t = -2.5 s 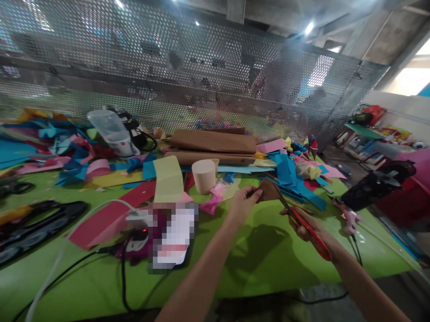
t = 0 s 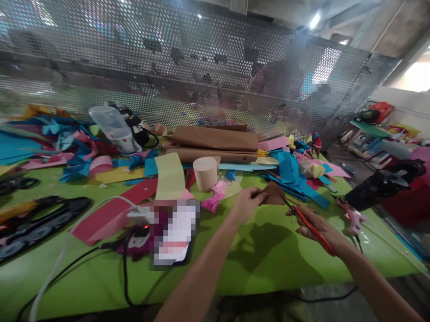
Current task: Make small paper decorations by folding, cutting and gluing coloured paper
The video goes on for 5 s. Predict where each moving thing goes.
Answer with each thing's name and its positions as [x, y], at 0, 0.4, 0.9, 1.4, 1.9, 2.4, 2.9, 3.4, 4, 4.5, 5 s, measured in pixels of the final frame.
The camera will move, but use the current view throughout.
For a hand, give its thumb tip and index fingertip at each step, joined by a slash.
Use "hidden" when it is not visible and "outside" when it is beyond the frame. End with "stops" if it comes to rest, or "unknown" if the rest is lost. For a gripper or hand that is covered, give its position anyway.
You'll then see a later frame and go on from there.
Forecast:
red-handled scissors: [306, 222] [306, 222] [307, 223] [308, 223] [306, 222] [307, 221] [305, 221] [313, 211] [300, 191] [297, 188] [294, 186]
left hand: [268, 194]/[267, 200] [268, 195]/[267, 200] [270, 197]/[268, 203] [271, 199]/[268, 205] [270, 200]/[268, 205] [272, 196]/[268, 202] [272, 198]/[269, 203] [270, 195]/[269, 198] [271, 197]/[273, 191] [278, 198]/[276, 193] [274, 199]/[272, 190]
right hand: [297, 229]/[288, 214] [295, 225]/[288, 216] [299, 230]/[288, 214] [296, 227]/[287, 216] [294, 225]/[287, 217] [300, 226]/[289, 212] [294, 226]/[288, 218] [302, 216]/[298, 207] [289, 188]/[288, 184] [286, 191]/[288, 181] [285, 196]/[285, 180]

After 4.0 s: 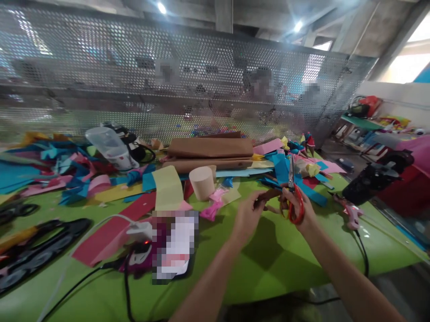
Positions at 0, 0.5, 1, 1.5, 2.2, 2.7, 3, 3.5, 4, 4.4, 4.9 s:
red-handled scissors: [294, 191] [292, 189] [288, 187] [289, 190] [284, 195] [277, 211] stops
small brown paper piece: [270, 195] [270, 198] [272, 201] [270, 203] [253, 195] [248, 191] [249, 193] stops
left hand: [267, 200]/[269, 194] [273, 201]/[272, 196] [271, 202]/[269, 193] [269, 199]/[270, 198] [257, 192]/[253, 190] [250, 187]/[245, 185] [251, 189]/[248, 189] stops
right hand: [284, 190]/[283, 186] [281, 193]/[283, 183] [280, 198]/[279, 183] [279, 201]/[278, 186] [274, 202]/[271, 190] [271, 213]/[262, 199] stops

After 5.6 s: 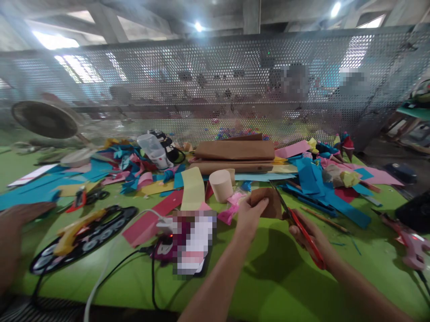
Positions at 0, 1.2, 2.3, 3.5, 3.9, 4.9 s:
red-handled scissors: [298, 224] [298, 226] [295, 225] [300, 222] [288, 220] [294, 227]
small brown paper piece: [267, 202] [263, 200] [260, 201] [258, 203] [264, 197] [280, 208]
left hand: [268, 198]/[265, 196] [264, 194]/[263, 193] [263, 196]/[262, 194] [262, 199]/[263, 196] [264, 195]/[265, 200] [280, 203]/[280, 210]
right hand: [287, 226]/[280, 215] [285, 229]/[282, 221] [286, 230]/[283, 226] [289, 227]/[287, 221] [299, 223]/[289, 210] [283, 206]/[285, 208]

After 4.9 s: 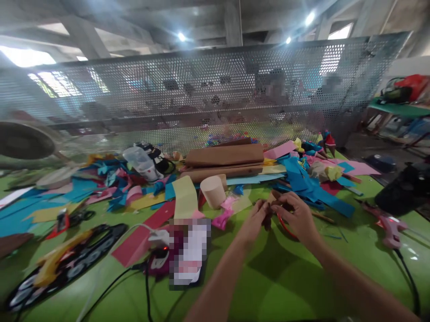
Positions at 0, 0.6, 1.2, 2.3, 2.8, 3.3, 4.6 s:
small brown paper piece: [270, 207] [276, 207] [276, 208] [277, 202] [278, 201] [279, 201] [281, 200]
left hand: [269, 203]/[270, 209] [275, 208]/[278, 202] [272, 206]/[275, 202] [270, 207]/[271, 208] [264, 201]/[272, 211] [273, 206]/[272, 216] [271, 207]/[273, 216]
right hand: [272, 205]/[275, 207] [281, 200]/[283, 205] [282, 200]/[281, 204] [280, 204]/[283, 206] [287, 197]/[289, 202] [287, 196]/[287, 200] [291, 194]/[294, 201]

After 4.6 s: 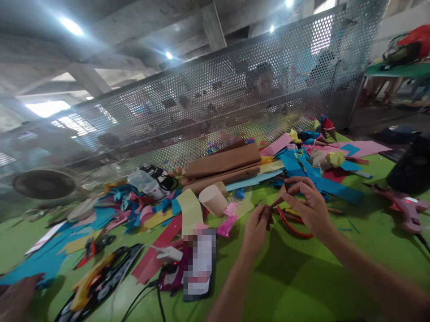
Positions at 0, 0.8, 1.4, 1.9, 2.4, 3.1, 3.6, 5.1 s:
small brown paper piece: [277, 199] [276, 201] [275, 206] [270, 209] [269, 208] [269, 207] [273, 206] [278, 199]
left hand: [269, 208]/[274, 216] [267, 206]/[272, 215] [273, 213]/[277, 212] [280, 216]/[279, 208] [280, 214]/[278, 209] [274, 214]/[278, 210] [275, 213]/[275, 212] [273, 212]/[274, 218]
right hand: [285, 193]/[289, 200] [283, 194]/[288, 199] [279, 200]/[283, 203] [272, 215]/[272, 214] [272, 211]/[274, 214] [282, 198]/[281, 198] [277, 202]/[278, 205] [286, 192]/[286, 195]

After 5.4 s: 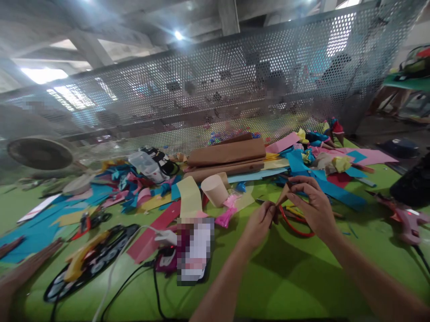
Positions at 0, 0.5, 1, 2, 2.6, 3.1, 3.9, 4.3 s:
small brown paper piece: [282, 196] [282, 196] [287, 191] [283, 195] [283, 198] [278, 201] stops
right hand: [289, 192]/[290, 196] [290, 192]/[290, 195] [295, 188]/[296, 193] [293, 191]/[292, 194] [290, 192]/[295, 197] [279, 204]/[281, 206] [284, 201]/[282, 204] [284, 200]/[282, 203]

